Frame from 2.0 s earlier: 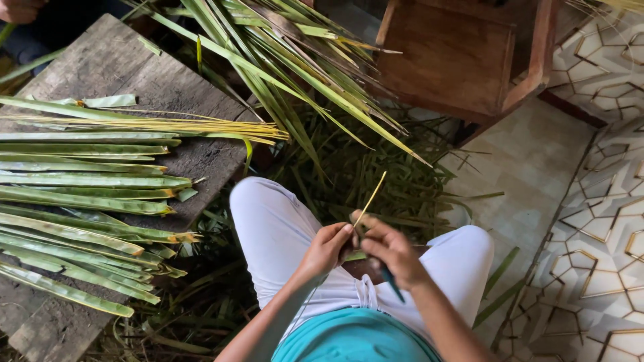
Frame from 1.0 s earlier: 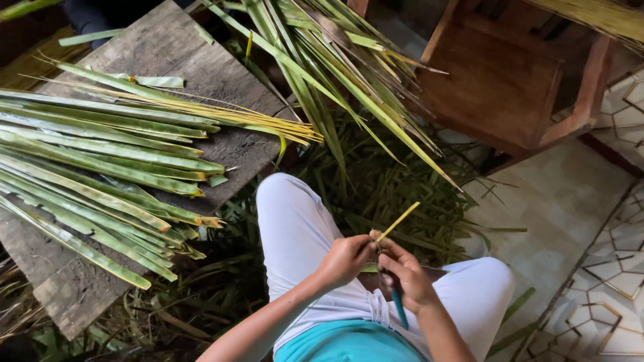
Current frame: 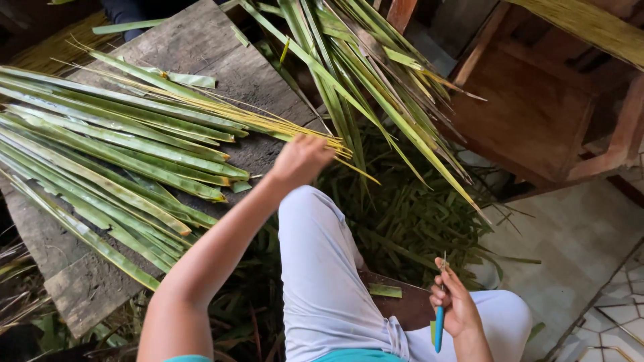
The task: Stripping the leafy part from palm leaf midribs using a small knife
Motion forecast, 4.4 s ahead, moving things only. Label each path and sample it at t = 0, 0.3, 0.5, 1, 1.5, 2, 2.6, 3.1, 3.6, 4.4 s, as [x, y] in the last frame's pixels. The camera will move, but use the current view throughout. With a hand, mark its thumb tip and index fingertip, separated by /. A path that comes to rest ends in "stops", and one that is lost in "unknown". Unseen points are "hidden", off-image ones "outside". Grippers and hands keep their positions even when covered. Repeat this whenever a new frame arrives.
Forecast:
small knife with blue handle: [442, 302] [437, 303] [433, 304] [426, 303] [425, 306] [423, 306] [419, 308] [420, 312] [406, 306] [415, 318]
thin yellow palm midrib: [297, 143] [268, 125] hidden hidden hidden hidden hidden hidden hidden hidden
green palm leaf with midrib: hidden hidden hidden hidden [113, 169] [111, 170] [81, 175] [261, 144] [455, 168] [545, 221]
left hand: [319, 160]/[330, 149] [293, 136]/[298, 130] [288, 139]/[295, 122] [254, 209]/[240, 192] [214, 191]/[192, 201] [219, 187]/[215, 195] [197, 210]/[178, 213] [299, 281]/[297, 254] [380, 270]/[384, 273] [394, 296]/[402, 296]
right hand: [445, 273]/[439, 258] [441, 276]/[435, 262] [437, 275]/[431, 261] [428, 273]/[419, 262] [427, 277]/[416, 266] [424, 276]/[413, 265] [420, 279]/[409, 269] [427, 288]/[417, 268] [414, 296]/[399, 276] [399, 316]/[390, 301]

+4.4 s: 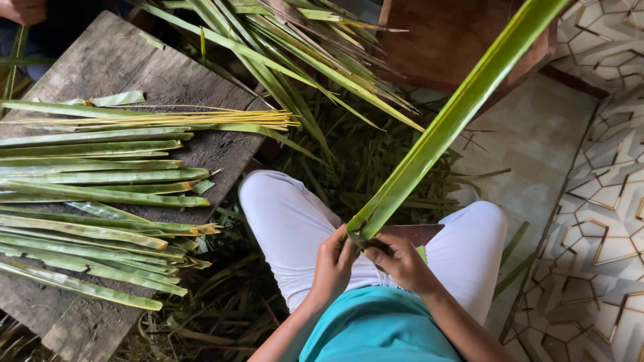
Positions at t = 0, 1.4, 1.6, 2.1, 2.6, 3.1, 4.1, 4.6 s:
small knife with blue handle: [382, 251] [386, 242] [385, 244] [389, 220] [377, 249] [391, 248] [379, 236] [403, 193]
green palm leaf with midrib: [453, 116] [464, 118] [447, 113] [428, 119] [501, 128] [448, 115] [393, 135] [403, 150]
left hand: [357, 237]/[365, 235] [372, 237]/[368, 252] [371, 236]/[369, 250] [361, 238]/[367, 240] [353, 242]/[360, 230] [364, 231]/[363, 249] [352, 237]/[356, 208] [337, 231]/[347, 218]
right hand: [367, 254]/[358, 244] [378, 244]/[373, 226] [376, 246]/[367, 223] [384, 224]/[381, 197] [365, 251]/[359, 230] [378, 235]/[372, 210] [369, 216]/[361, 209] [400, 167]/[399, 160]

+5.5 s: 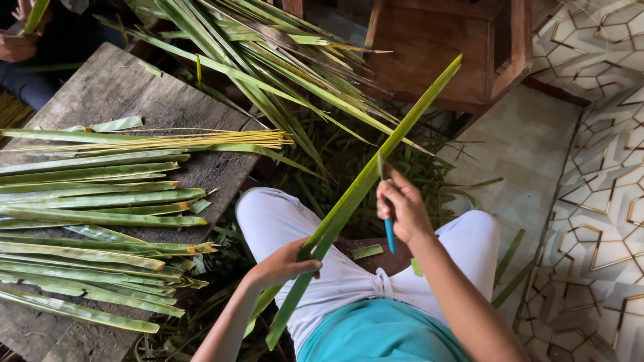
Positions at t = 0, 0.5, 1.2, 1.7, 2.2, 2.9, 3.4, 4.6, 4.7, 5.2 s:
small knife with blue handle: [386, 204] [392, 215] [411, 212] [378, 252] [373, 248] [391, 233] [394, 240] [389, 217] [382, 222] [371, 242]
green palm leaf with midrib: [364, 181] [387, 153] [438, 156] [425, 140] [474, 141] [429, 151] [435, 135] [393, 171] [392, 171] [362, 203]
left hand: [320, 266]/[322, 260] [366, 199]/[357, 177] [343, 244]/[346, 236] [350, 234]/[354, 234] [350, 234]/[355, 247] [351, 234]/[356, 244] [348, 237]/[357, 241] [315, 269]/[320, 261] [321, 269]/[322, 241] [333, 244]/[342, 232]
right hand: [382, 184]/[383, 161] [391, 194]/[394, 168] [413, 191]/[408, 165] [365, 235]/[352, 211] [361, 251]/[351, 224] [381, 217]/[375, 228] [388, 220]/[379, 198] [381, 203]/[380, 178] [373, 210]/[370, 188] [361, 222]/[356, 211]

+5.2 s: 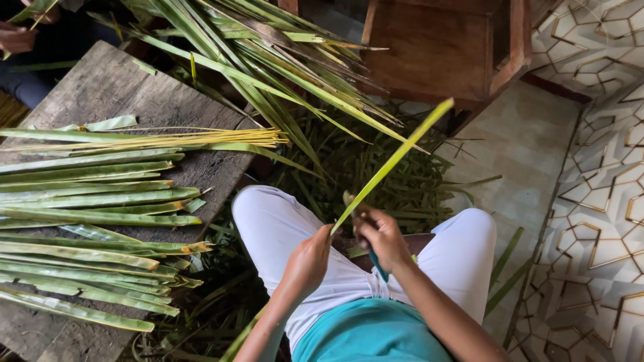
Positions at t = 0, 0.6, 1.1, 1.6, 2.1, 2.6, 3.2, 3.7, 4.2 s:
small knife with blue handle: [366, 239] [364, 241] [385, 221] [365, 238] [374, 240] [407, 219] [380, 249] [424, 208] [382, 248]
green palm leaf with midrib: [357, 201] [340, 222] [324, 253] [335, 236] [338, 242] [367, 225] [360, 221] [343, 241] [353, 230]
green leaf blade strip: hidden hidden hidden [363, 201] [317, 200] [302, 198] hidden hidden hidden
left hand: [329, 243]/[337, 230] [339, 257]/[332, 222] [319, 265]/[322, 255] [331, 249]/[332, 252] [315, 211]/[326, 192] [361, 236]/[367, 231] [353, 234]/[363, 226] [335, 258]/[339, 247] [345, 244]/[350, 231]
right hand: [356, 220]/[351, 209] [354, 222]/[352, 198] [379, 200]/[378, 174] [354, 224]/[354, 196] [361, 219]/[369, 195] [404, 195]/[413, 175] [374, 230]/[367, 204] [421, 182]/[419, 160] [373, 229]/[362, 209]

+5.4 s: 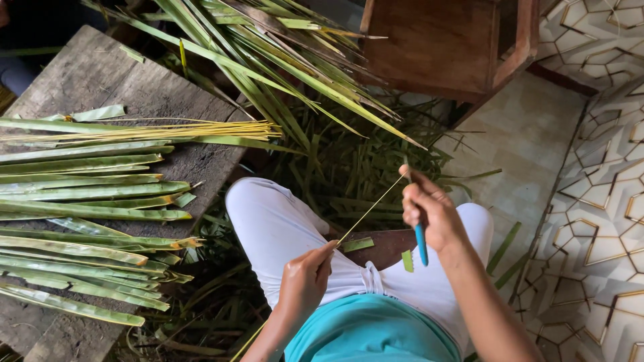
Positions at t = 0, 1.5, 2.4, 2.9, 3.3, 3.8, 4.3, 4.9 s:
small knife with blue handle: [415, 212] [407, 231] [406, 230] [383, 261] [416, 226] [375, 263] [422, 225] [393, 251]
left hand: [328, 259]/[335, 245] [339, 258]/[349, 254] [327, 259]/[335, 242] [336, 251]/[344, 243] [331, 264]/[345, 263] [330, 253]/[337, 239] [320, 266]/[330, 248] [331, 254]/[339, 244]
right hand: [412, 189]/[403, 169] [402, 212]/[389, 193] [402, 209]/[388, 190] [370, 248]/[358, 216] [411, 204]/[398, 182] [361, 251]/[352, 217] [415, 203]/[404, 180] [381, 230]/[368, 208]

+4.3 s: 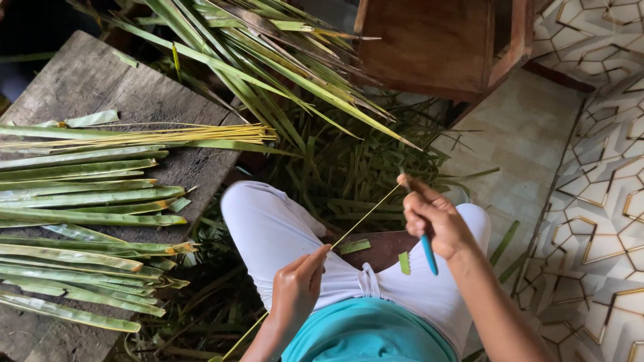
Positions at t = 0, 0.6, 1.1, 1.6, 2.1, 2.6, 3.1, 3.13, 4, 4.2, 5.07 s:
small knife with blue handle: [420, 224] [391, 251] [388, 257] [430, 211] [399, 228] [385, 256] [382, 253] [375, 259] [390, 255] [389, 255] [403, 231]
green palm leaf with midrib: [332, 247] [336, 242] [334, 237] [333, 241] [340, 237] [345, 230] [346, 225] [348, 224] [347, 231] [348, 232] [344, 239]
left hand: [318, 267]/[328, 248] [329, 255]/[337, 245] [326, 251]/[332, 239] [323, 256]/[329, 243] [330, 253]/[337, 242] [331, 249]/[336, 231] [333, 242]/[336, 229] [334, 243]/[338, 229] [333, 251]/[338, 237] [335, 249]/[342, 238] [335, 253]/[343, 246]
right hand: [413, 202]/[401, 179] [378, 229]/[365, 207] [373, 241]/[361, 220] [431, 185]/[420, 164] [395, 208]/[382, 186] [372, 232]/[360, 210] [367, 240]/[358, 210] [363, 243]/[354, 214] [375, 234]/[362, 206] [376, 231]/[361, 210] [395, 207]/[379, 188]

